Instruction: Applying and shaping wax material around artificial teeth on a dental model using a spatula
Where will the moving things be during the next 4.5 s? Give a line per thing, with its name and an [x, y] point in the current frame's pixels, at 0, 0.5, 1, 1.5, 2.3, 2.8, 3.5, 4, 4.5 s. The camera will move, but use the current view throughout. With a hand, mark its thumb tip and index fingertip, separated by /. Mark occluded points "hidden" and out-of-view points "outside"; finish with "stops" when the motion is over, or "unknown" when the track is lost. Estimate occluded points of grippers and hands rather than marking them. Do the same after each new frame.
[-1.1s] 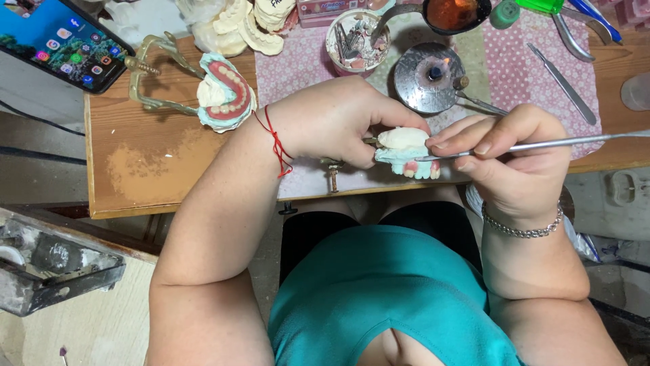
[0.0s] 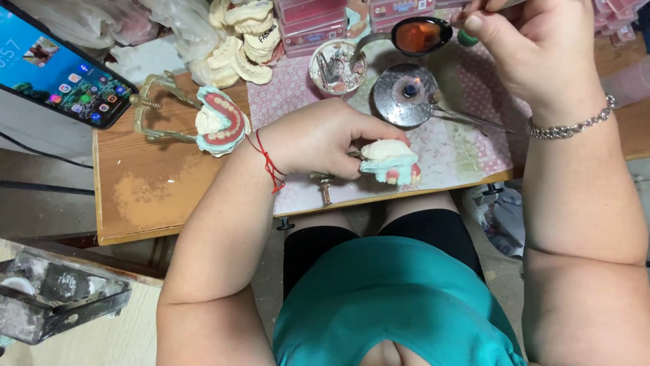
metal wax spatula: [485, 11] [529, 4] [519, 138] [498, 144] [498, 172] [485, 162] [536, 22] [561, 13] [490, 86]
upper dental model on brass articulator arm: [390, 162] [388, 160] [386, 157] [385, 160] [383, 161] [385, 161] [388, 161] [386, 153] [372, 113]
left hand: [356, 169]/[405, 152] [352, 168]/[404, 153] [355, 166]/[402, 150] [357, 167]/[403, 151] [360, 170]/[401, 153] [358, 169]/[401, 152] [351, 165]/[404, 150] [356, 167]/[400, 144] [375, 157]/[396, 94]
right hand: [465, 15]/[488, 21] [486, 5]/[482, 17] [458, 157]/[483, 144] [446, 160]/[471, 147] [433, 178]/[461, 171] [432, 172]/[459, 162] [470, 25]/[495, 30] [522, 2]/[495, 14] [499, 97]/[500, 88]

